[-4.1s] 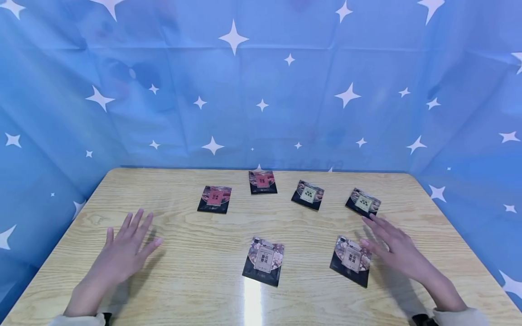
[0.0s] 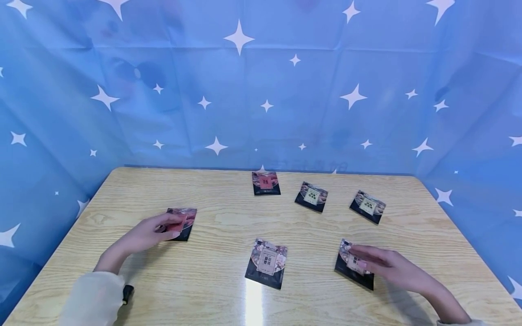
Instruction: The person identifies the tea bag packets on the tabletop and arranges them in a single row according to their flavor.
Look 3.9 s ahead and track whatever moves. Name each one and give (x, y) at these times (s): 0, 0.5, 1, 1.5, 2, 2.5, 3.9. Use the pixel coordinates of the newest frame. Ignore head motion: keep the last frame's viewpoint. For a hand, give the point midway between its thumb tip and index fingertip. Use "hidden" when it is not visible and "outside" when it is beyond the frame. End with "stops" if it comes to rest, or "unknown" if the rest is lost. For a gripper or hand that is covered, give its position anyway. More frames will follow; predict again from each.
red and black tea packet: (179, 225) (165, 232) stops
left hand: (188, 225) (174, 232) (172, 234) stops
right hand: (365, 254) (364, 254) (363, 254) (363, 254) (362, 254) (362, 250) (300, 201)

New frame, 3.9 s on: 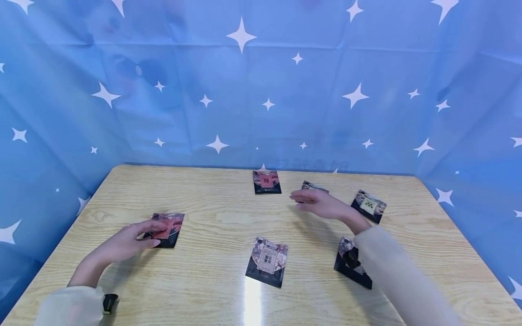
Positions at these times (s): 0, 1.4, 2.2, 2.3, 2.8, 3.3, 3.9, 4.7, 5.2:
red and black tea packet: (267, 182) (248, 205) (231, 218) (227, 222) (209, 232) stops
pale pink and black tea packet: (268, 262) (268, 262) (268, 262) (268, 262) (268, 262) (268, 262) (268, 262) (267, 261) (263, 244)
right hand: (301, 200) (264, 222) (236, 232) (232, 236) (215, 247) (216, 245) (252, 236) (275, 261) (270, 243)

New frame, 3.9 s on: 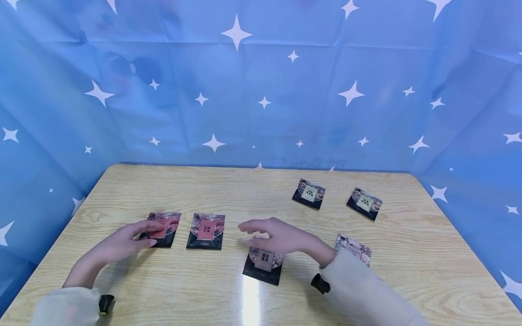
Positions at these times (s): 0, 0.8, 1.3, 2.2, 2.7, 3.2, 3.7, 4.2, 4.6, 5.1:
pale pink and black tea packet: (264, 259) (264, 259) (260, 242) (251, 234) stops
pale pink and black tea packet: (352, 258) (352, 258) (352, 258) (352, 258) (352, 258) (352, 258) (352, 258) (352, 258) (352, 259) (342, 253)
right hand: (249, 235) (272, 259) (267, 241) (257, 233) (257, 231) (281, 226) (329, 234) (359, 243) (360, 249) (348, 246)

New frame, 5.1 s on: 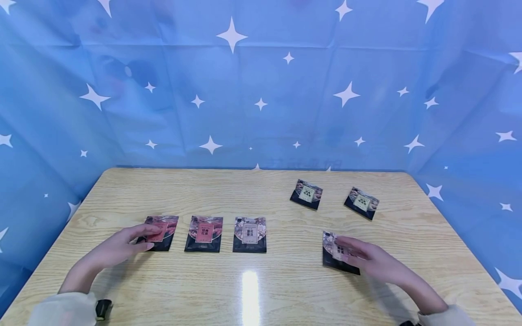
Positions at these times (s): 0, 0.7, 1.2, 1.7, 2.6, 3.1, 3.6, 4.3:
pale pink and black tea packet: (340, 253) (310, 239) (294, 235) stops
green and black tea packet: (306, 195) (306, 195) (306, 195) (306, 195) (306, 195) (306, 194) (309, 197) (327, 210)
right hand: (346, 245) (314, 233) (297, 230) unknown

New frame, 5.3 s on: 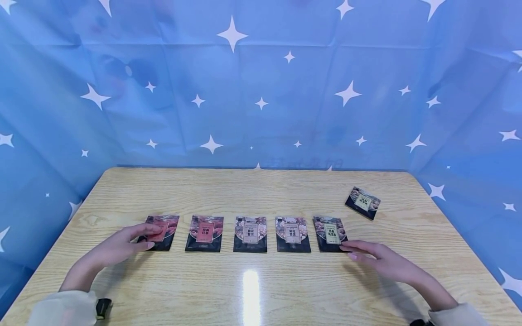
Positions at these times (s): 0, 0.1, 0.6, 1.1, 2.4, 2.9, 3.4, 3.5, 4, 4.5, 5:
green and black tea packet: (363, 203) (363, 203) (363, 203) (363, 203) (363, 202) (365, 208) (370, 220) (371, 221) (368, 221) (371, 233) (370, 235)
right hand: (354, 249) (354, 249) (353, 250) (357, 247) (372, 212) (378, 220) (387, 225) (386, 221) (374, 217) (378, 230) (377, 232)

